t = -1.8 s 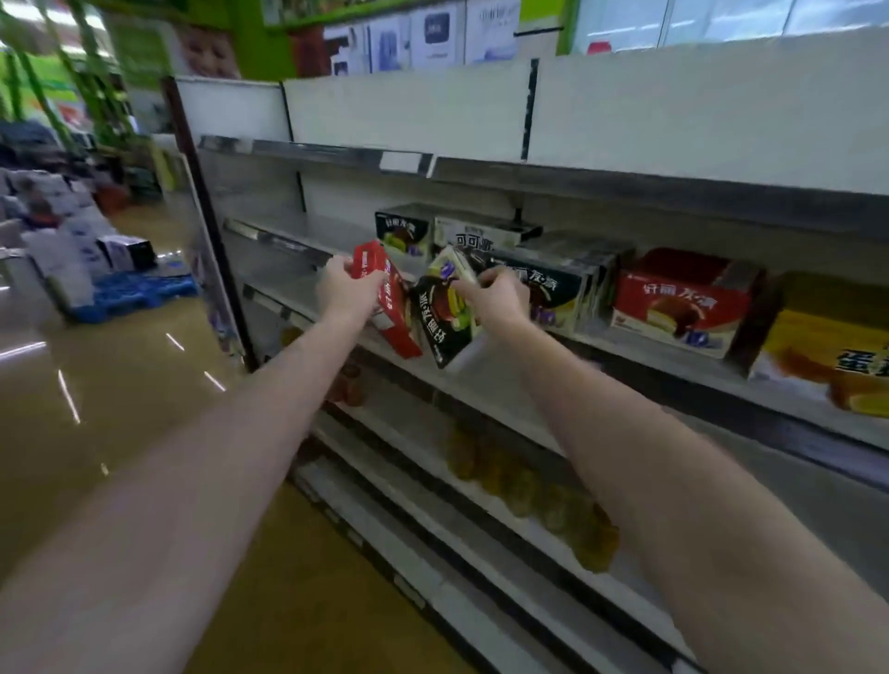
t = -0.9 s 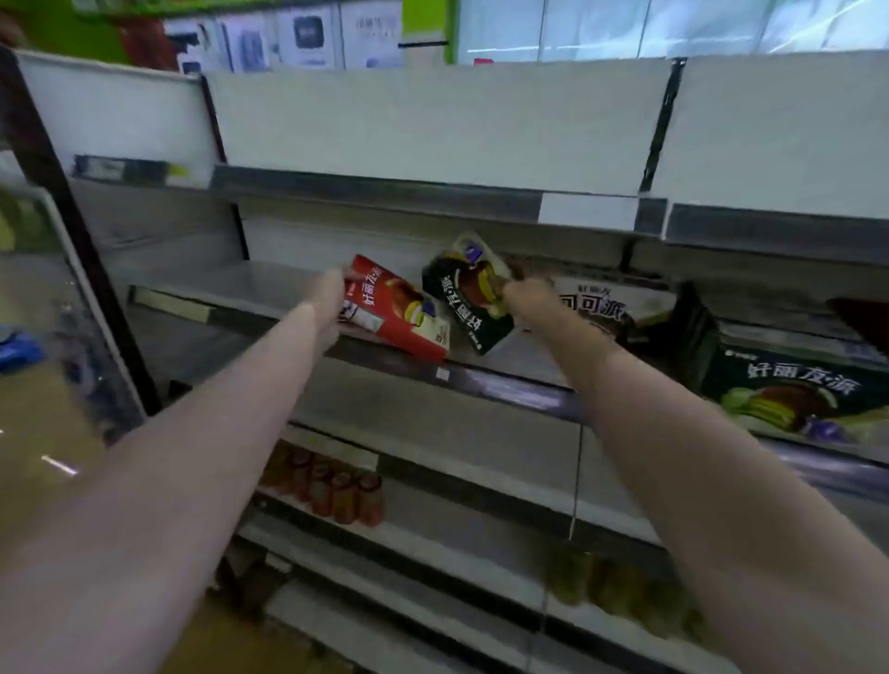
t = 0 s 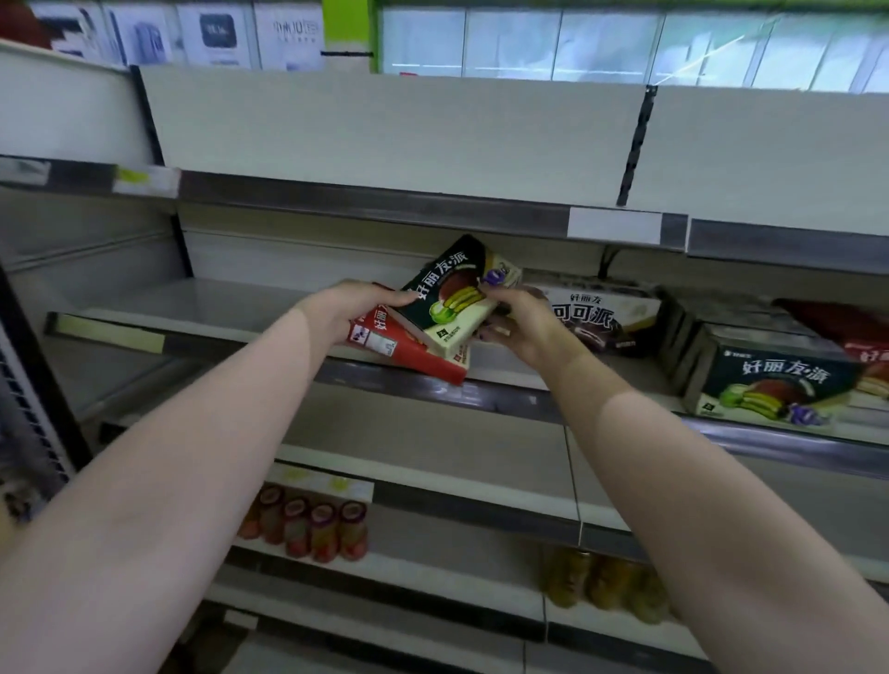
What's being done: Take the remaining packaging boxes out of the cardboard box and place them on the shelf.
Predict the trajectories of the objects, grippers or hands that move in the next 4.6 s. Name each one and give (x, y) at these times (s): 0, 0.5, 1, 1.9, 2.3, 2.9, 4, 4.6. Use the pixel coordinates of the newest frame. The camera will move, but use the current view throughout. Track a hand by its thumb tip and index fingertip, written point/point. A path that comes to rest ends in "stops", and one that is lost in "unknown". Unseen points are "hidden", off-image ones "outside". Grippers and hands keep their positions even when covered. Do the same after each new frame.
red choco pie box: (403, 346) (353, 316) (353, 315) (541, 326) (629, 332) (839, 394) outside outside
dark green matcha pie box: (454, 293) (457, 319) (462, 316) (445, 315) stops
left hand: (425, 306)/(404, 310) (341, 280)/(331, 289) (331, 287)/(334, 300) (523, 293)/(511, 297) (602, 319)/(588, 335) (803, 331)/(782, 380) outside outside
right hand: (475, 292)/(488, 293) (480, 341)/(493, 327) (471, 336)/(513, 322) (574, 307)/(580, 322) (682, 289)/(717, 315) outside outside outside

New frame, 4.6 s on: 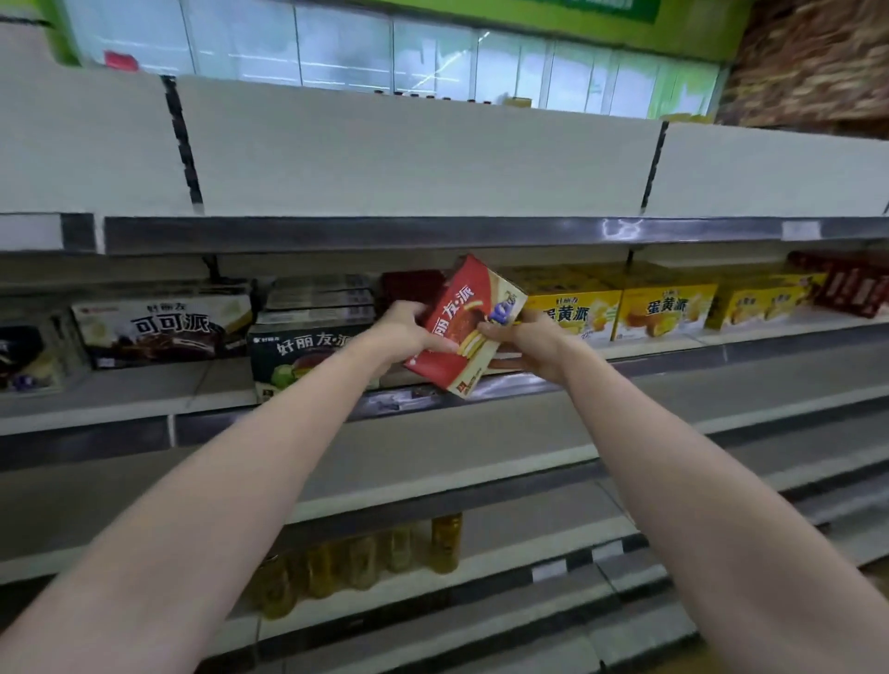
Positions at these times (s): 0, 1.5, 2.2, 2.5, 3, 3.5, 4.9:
red choco pie box: (467, 325) (432, 329) (448, 328) (442, 332) stops
left hand: (460, 351)/(444, 325) (423, 349)/(421, 295) (454, 354)/(454, 322) (497, 397)/(497, 377) (654, 645)/(660, 629) outside outside
right hand: (478, 331)/(485, 322) (469, 339)/(465, 309) (493, 345)/(485, 316) (531, 399)/(524, 367) outside/(680, 642) outside outside

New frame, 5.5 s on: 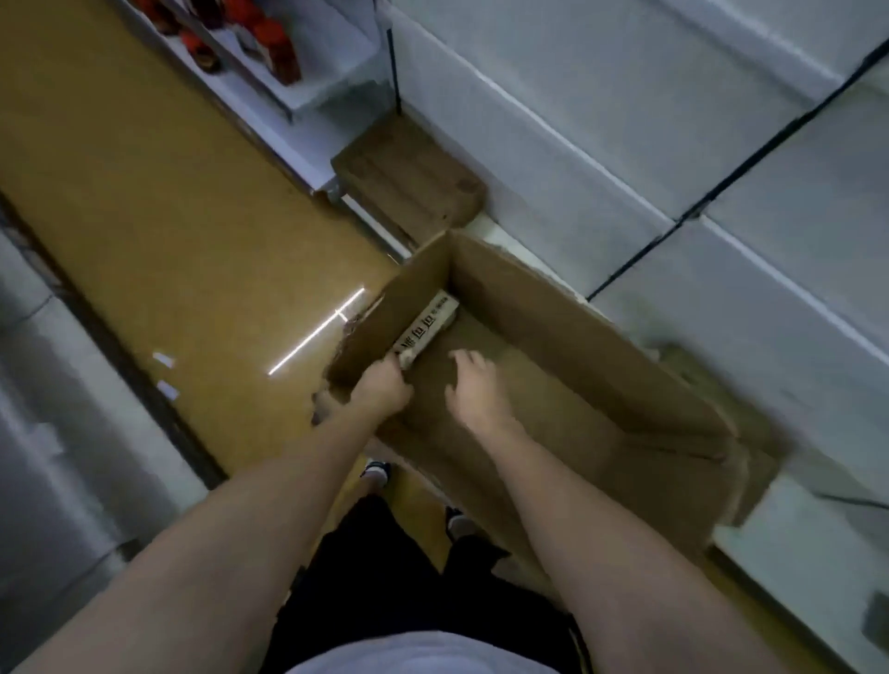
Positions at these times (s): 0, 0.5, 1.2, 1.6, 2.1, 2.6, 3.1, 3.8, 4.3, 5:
white and brown cocoa pie box: (424, 331) (423, 332) (530, 390) (711, 476) outside outside hidden hidden hidden hidden
left hand: (408, 382)/(397, 365) (422, 368)/(404, 337) (503, 401)/(503, 364) (691, 483)/(715, 447) outside outside unknown
right hand: (450, 382)/(454, 349) (445, 370)/(461, 341) (530, 413)/(556, 387) (711, 525)/(757, 500) outside outside unknown

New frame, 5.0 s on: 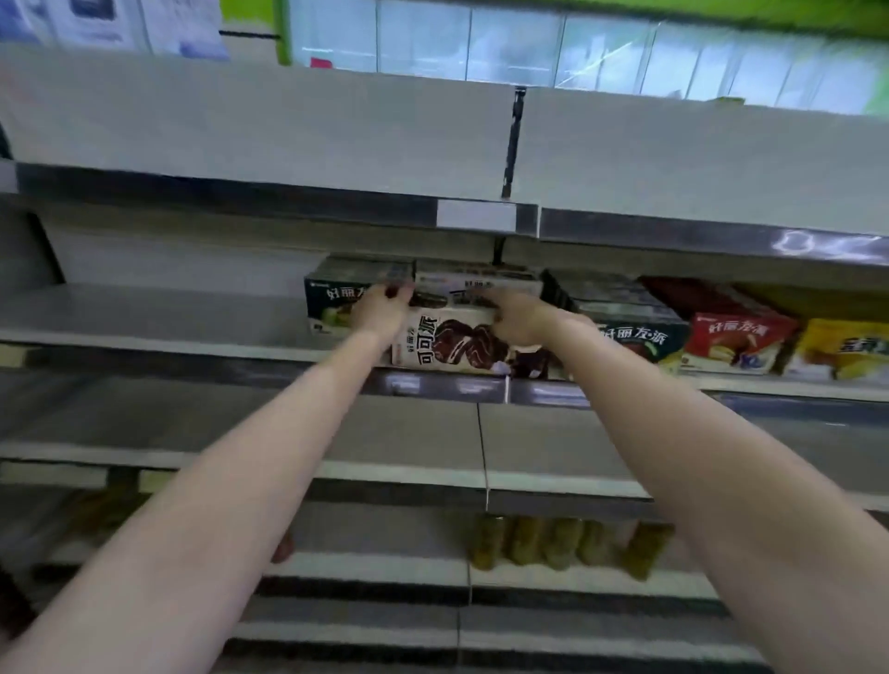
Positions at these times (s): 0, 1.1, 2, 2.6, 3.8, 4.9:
white and brown cocoa pie box: (465, 338) (448, 325) (394, 380) (454, 331) (488, 315) (483, 308)
left hand: (410, 281)/(401, 290) (390, 315)/(391, 273) (445, 297)/(429, 283) (455, 316)/(440, 277) (463, 328)/(473, 277) (453, 303)/(463, 270)
right hand: (497, 323)/(479, 296) (475, 344)/(515, 313) (431, 343)/(438, 284) (493, 334)/(505, 286) (493, 326)/(516, 279) (501, 313)/(502, 269)

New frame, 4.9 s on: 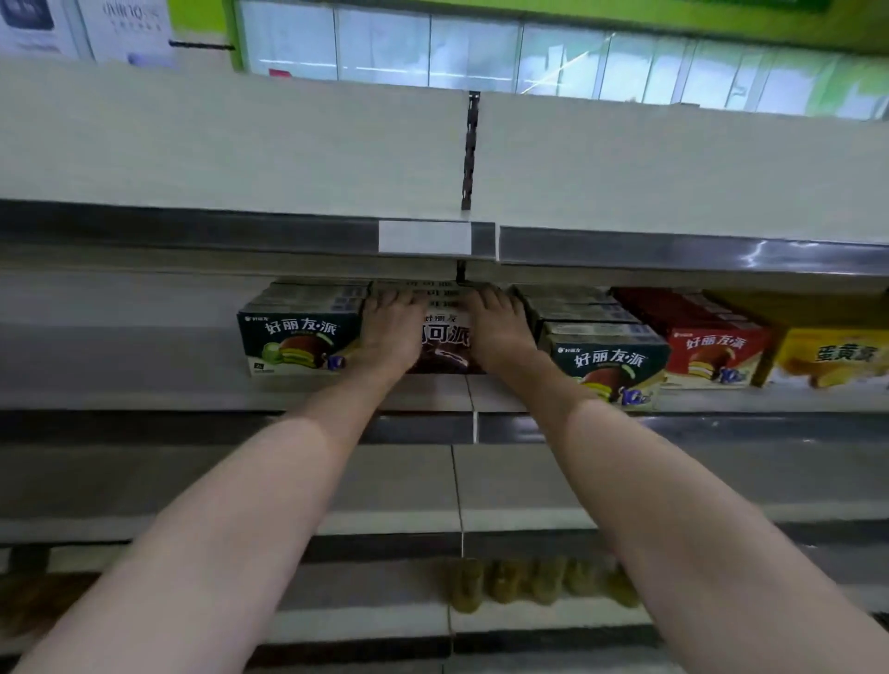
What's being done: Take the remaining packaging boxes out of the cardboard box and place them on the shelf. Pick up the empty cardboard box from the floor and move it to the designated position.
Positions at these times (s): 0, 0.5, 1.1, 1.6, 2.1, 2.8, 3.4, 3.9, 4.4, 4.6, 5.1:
left hand: (411, 330)/(422, 293) (591, 392)/(591, 390) outside outside outside outside outside unknown
right hand: (465, 339)/(465, 290) (657, 395)/(653, 381) outside outside unknown

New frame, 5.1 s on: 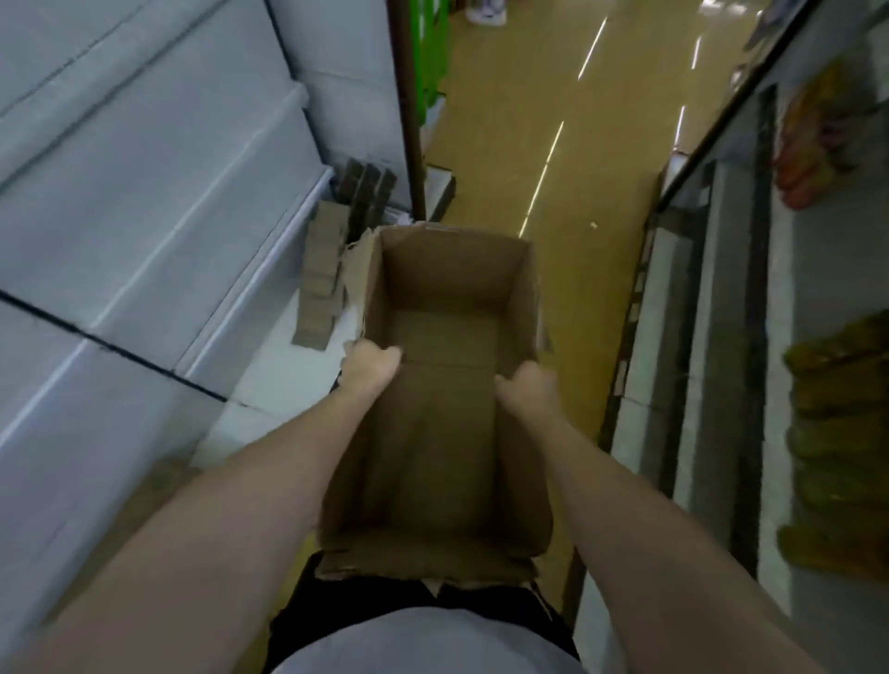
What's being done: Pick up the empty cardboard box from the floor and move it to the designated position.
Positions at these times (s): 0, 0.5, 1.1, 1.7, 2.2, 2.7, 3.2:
large open cardboard box: (439, 403) (494, 268) (560, 122) (545, 42) (489, 4) (439, 0) (402, 15)
left hand: (396, 348)/(367, 350) (468, 187)/(444, 197) (548, 40)/(521, 49) outside outside outside outside
right hand: (496, 378)/(515, 388) (553, 224)/(559, 235) (616, 63)/(620, 73) outside outside outside outside

